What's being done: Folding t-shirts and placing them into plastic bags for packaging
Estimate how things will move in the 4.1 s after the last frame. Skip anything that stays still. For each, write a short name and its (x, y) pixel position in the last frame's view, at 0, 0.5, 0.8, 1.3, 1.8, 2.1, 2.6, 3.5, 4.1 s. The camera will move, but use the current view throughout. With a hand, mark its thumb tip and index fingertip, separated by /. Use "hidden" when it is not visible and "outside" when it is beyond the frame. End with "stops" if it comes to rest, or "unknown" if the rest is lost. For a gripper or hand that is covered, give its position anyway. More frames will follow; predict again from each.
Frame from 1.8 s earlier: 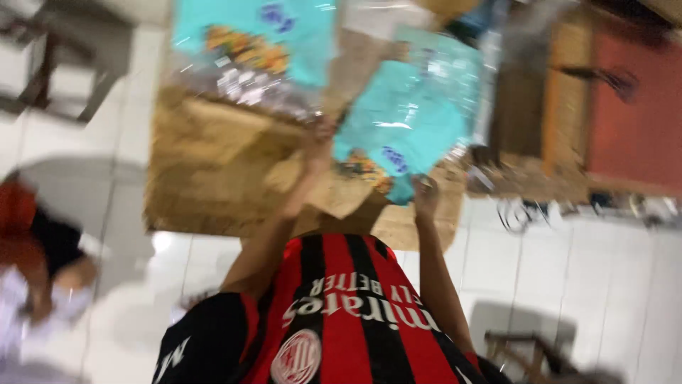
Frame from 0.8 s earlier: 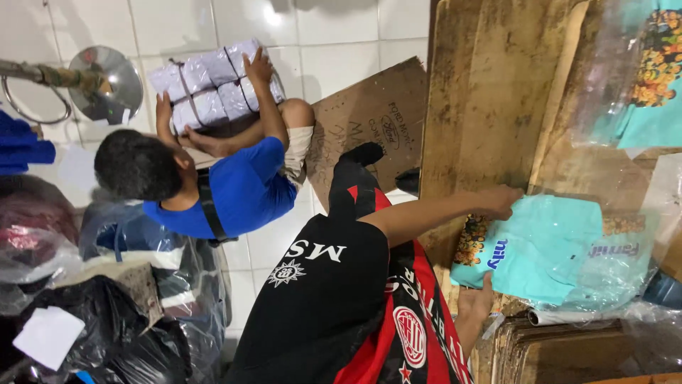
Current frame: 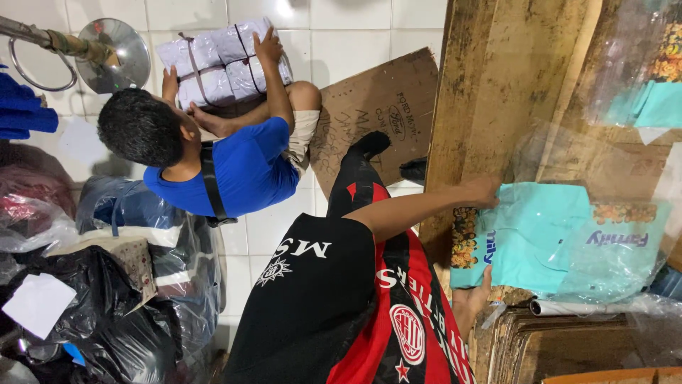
turquoise printed t-shirt: (524, 237) (514, 237) (514, 240) (509, 237) (472, 224) (490, 228) (497, 228) (496, 227) (523, 216)
clear plastic bag: (565, 197) (566, 208) (569, 211) (567, 211) (588, 210) outside outside stops
left hand: (501, 202)/(492, 193) (487, 203)/(483, 193) (488, 202)/(482, 195) (485, 209)/(482, 196) (449, 190)/(447, 178) (462, 179)/(462, 164) (489, 179)/(486, 169) (503, 189)/(517, 173) (522, 210)/(502, 190)
right hand: (493, 265)/(482, 255) (485, 270)/(479, 259) (484, 272)/(479, 260) (480, 269)/(477, 258) (456, 253)/(452, 245) (477, 249)/(478, 250) (473, 249)/(486, 252) (472, 247)/(477, 250) (517, 210)/(507, 233)

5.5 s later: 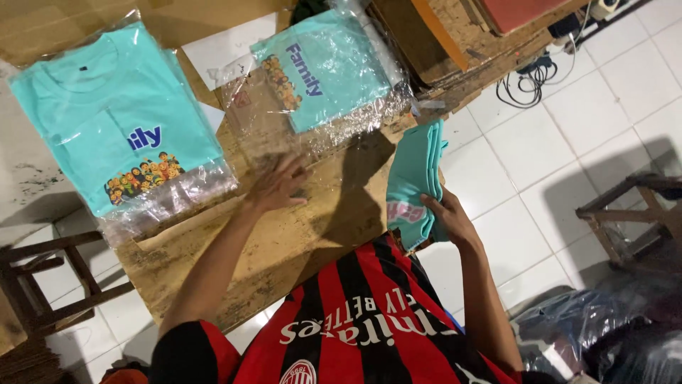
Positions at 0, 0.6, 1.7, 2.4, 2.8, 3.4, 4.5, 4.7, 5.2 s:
turquoise printed t-shirt: (416, 181) (413, 179) (421, 152) (351, 175) (436, 170) (388, 190) (341, 166) (345, 168) (339, 161)
clear plastic bag: (286, 123) (292, 124) (259, 120) (255, 125) (274, 126) (282, 126) stops
left hand: (307, 200)/(311, 170) (295, 131)/(291, 129) (314, 125)/(311, 127) (289, 129)/(290, 130) (334, 164)/(334, 162) (335, 159)/(335, 158) (346, 171)/(346, 171) (315, 171)/(295, 156) (313, 161)/(311, 158)
right hand: (421, 200)/(416, 195) (420, 197)/(415, 189) (433, 194)/(430, 195) (381, 191)/(363, 180) (452, 202)/(440, 192) (414, 213)/(396, 200) (366, 186)/(356, 167) (363, 187)/(352, 165) (354, 177)/(346, 159)

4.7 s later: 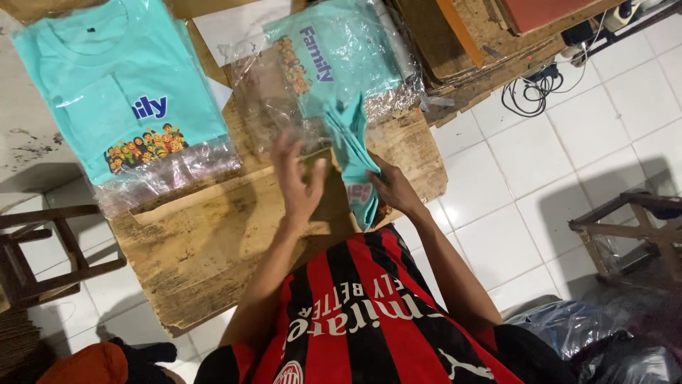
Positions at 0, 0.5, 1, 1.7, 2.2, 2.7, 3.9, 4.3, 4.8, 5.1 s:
turquoise printed t-shirt: (353, 158) (347, 150) (349, 154) (313, 139) (312, 167) (313, 164) (290, 161) (309, 153) (321, 150) (323, 154)
clear plastic bag: (293, 101) (289, 108) (286, 99) (273, 104) (274, 121) (281, 127) (270, 142) (285, 130) (306, 131) (308, 135)
left hand: (325, 156)/(306, 139) (321, 149)/(318, 146) (323, 109)/(322, 101) (344, 151)/(344, 146) (280, 156)/(273, 182) (311, 164)/(289, 175) (309, 187)/(316, 183) (331, 185)/(335, 182) (346, 193)/(349, 193) (345, 194)/(323, 198)
right hand: (369, 178)/(360, 155) (361, 168)/(355, 149) (361, 166)/(353, 146) (336, 163)/(334, 170) (339, 161)/(318, 139) (335, 162)/(324, 156) (314, 162)/(302, 150) (338, 158)/(331, 141) (339, 165)/(343, 142) (347, 171)/(355, 138)

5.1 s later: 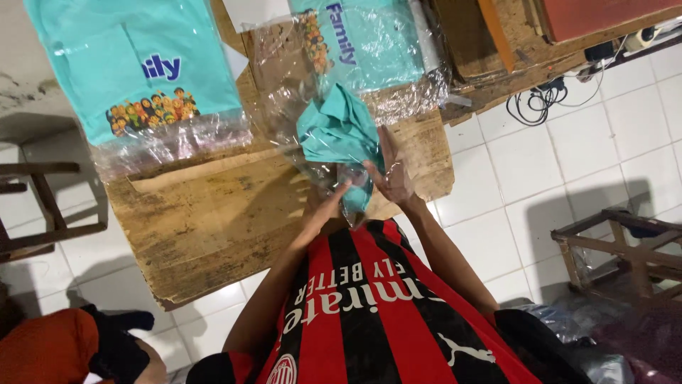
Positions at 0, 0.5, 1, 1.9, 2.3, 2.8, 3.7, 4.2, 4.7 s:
turquoise printed t-shirt: (341, 141) (341, 145) (342, 144) (342, 142) (355, 136) (355, 141) (348, 143) stops
left hand: (357, 184)/(331, 185) (344, 186)/(324, 186) (320, 172)/(313, 169) (321, 172)/(327, 166) (332, 173)/(338, 167) (321, 173)/(328, 169) (311, 173)/(309, 169) (304, 172)/(306, 171) (303, 175)/(306, 169)
right hand: (363, 161)/(376, 128) (357, 174)/(358, 159) (350, 174)/(357, 147) (353, 140)/(352, 141) (385, 141)/(390, 125) (345, 184)/(351, 166) (340, 175)/(343, 165) (343, 180)/(342, 169) (344, 188)/(338, 187)

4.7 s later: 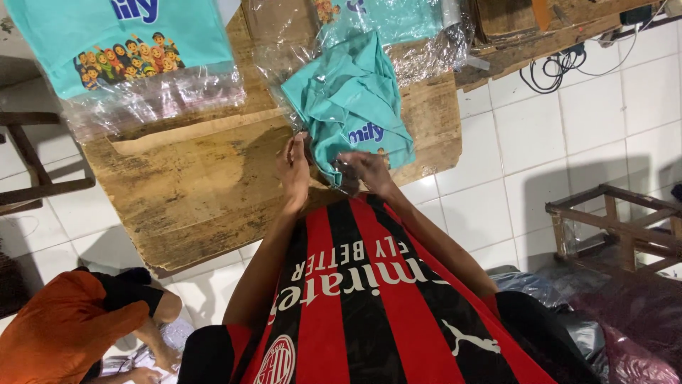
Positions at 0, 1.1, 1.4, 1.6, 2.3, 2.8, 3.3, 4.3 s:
turquoise printed t-shirt: (347, 107) (350, 100) (352, 101) (348, 101) (343, 102) (347, 106) (347, 116) (353, 129)
clear plastic bag: (322, 85) (333, 67) (327, 73) (325, 71) (321, 76) (325, 77) stops
left hand: (301, 140)/(305, 133) (391, 179)/(390, 179) (334, 161)/(337, 159) (315, 150)/(314, 152) (325, 154)/(322, 154) (369, 184)/(372, 164) (388, 189)/(384, 187) (321, 44)/(319, 40)
right hand: (345, 156)/(339, 154) (352, 93)/(356, 66) (327, 124)/(344, 88) (311, 122)/(330, 88) (340, 108)/(335, 97) (336, 147)/(321, 128) (331, 113)/(342, 81) (328, 113)/(334, 82)

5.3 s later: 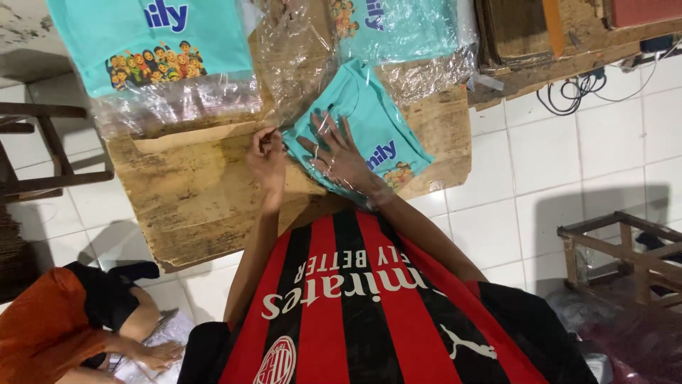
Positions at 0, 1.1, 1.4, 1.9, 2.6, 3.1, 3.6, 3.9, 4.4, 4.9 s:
turquoise printed t-shirt: (357, 133) (348, 141) (348, 137) (344, 140) (346, 148) (357, 150) (357, 146) (364, 140) (357, 137) (354, 133)
clear plastic bag: (325, 101) (328, 115) (329, 115) (323, 120) (325, 128) (345, 115) (332, 103) (338, 96) (338, 88) (329, 94)
left hand: (276, 136)/(273, 129) (269, 133)/(267, 128) (272, 136)/(264, 130) (325, 183)/(322, 188) (325, 191)/(322, 197) (328, 131)/(317, 114) (355, 45)/(352, 55) (354, 37)/(347, 52) (395, 110)/(390, 98) (418, 142)/(409, 138)
right hand: (306, 162)/(296, 137) (359, 200)/(351, 188) (354, 193)/(355, 172) (372, 172)/(372, 145) (383, 180)/(390, 149) (369, 174)/(359, 151) (357, 173)/(357, 145) (371, 161)/(377, 132) (369, 151)/(369, 124) (354, 147)/(355, 116)

